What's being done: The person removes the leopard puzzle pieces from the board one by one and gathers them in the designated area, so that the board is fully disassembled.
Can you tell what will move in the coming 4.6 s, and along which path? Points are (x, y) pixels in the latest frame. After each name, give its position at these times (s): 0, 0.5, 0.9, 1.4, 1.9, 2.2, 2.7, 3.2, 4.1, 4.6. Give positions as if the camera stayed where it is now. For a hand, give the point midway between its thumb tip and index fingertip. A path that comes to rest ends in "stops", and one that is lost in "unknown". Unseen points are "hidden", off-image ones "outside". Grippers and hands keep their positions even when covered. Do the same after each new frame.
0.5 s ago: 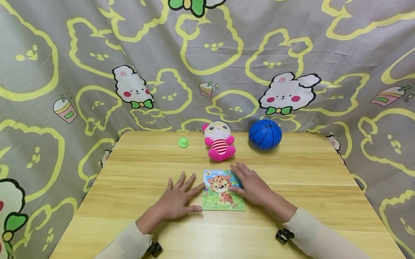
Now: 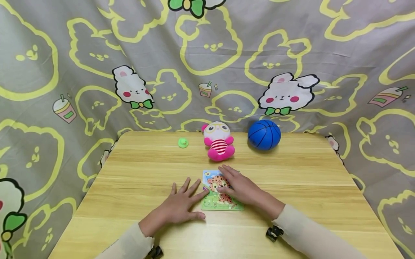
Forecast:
right hand: (219, 178) (210, 178) (208, 176) (207, 179) (207, 181) (208, 181) (208, 182) (207, 181) (207, 180) (208, 177)

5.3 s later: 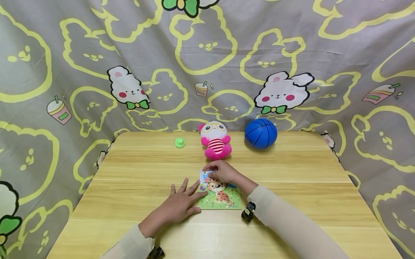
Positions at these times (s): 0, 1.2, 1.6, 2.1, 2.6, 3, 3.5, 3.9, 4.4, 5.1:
puzzle piece with sky and leopard ear: (207, 176) (209, 176) (214, 175) (225, 174) (239, 174) (246, 173) stops
right hand: (205, 174) (208, 171) (213, 169) (224, 169) (238, 168) (245, 169) (246, 166) stops

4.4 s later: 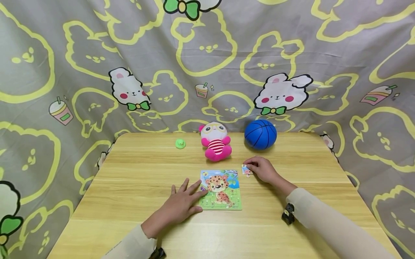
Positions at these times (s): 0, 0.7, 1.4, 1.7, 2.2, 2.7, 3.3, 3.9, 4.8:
right hand: (247, 165) (247, 165) (244, 165) (238, 166) (225, 171) (215, 177) (212, 182) stops

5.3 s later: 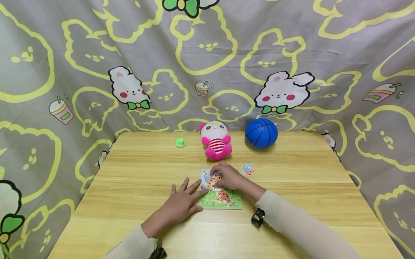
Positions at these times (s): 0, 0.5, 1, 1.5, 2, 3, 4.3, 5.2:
puzzle piece with leopard forehead: (218, 176) (218, 176) (219, 175) (219, 175) (219, 175) (220, 174) (244, 171) (262, 169)
right hand: (212, 183) (212, 181) (214, 176) (216, 175) (216, 174) (218, 169) (244, 168) (262, 165)

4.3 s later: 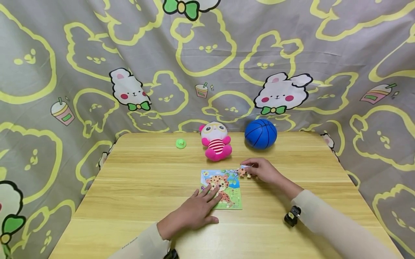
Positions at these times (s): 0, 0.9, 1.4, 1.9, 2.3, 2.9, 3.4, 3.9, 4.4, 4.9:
puzzle piece with leopard forehead: (244, 171) (261, 169) stops
right hand: (244, 168) (262, 165) (262, 165) (261, 166) (262, 166) (261, 165) (258, 166) (248, 169) (235, 174) (226, 182)

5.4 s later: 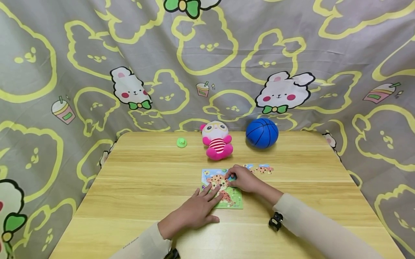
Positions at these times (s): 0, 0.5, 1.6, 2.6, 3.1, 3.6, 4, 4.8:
puzzle piece with sky and leaves: (232, 177) (232, 177) (232, 174) (232, 173) (234, 173) (242, 173) (251, 173) (274, 171)
right hand: (227, 183) (227, 184) (226, 175) (227, 174) (230, 173) (238, 172) (247, 171) (272, 164)

